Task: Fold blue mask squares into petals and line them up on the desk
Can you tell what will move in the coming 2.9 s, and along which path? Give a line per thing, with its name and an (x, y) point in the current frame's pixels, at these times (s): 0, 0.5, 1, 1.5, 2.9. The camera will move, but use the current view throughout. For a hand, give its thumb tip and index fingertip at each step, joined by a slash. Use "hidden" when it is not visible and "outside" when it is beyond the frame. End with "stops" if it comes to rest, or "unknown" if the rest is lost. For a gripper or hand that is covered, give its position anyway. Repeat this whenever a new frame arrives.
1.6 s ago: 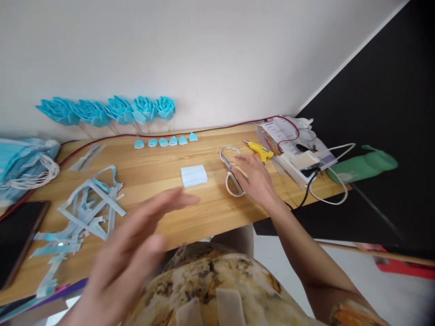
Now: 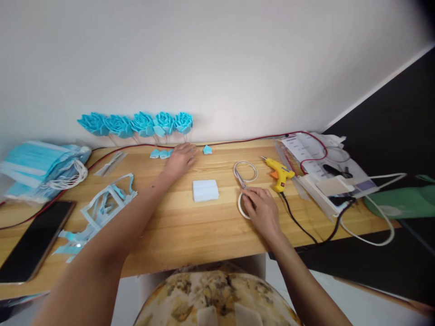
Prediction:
left hand: (196, 158)/(199, 151) (208, 155)/(206, 158) (183, 162)/(189, 162) (179, 167)/(183, 164) (155, 159)/(159, 158)

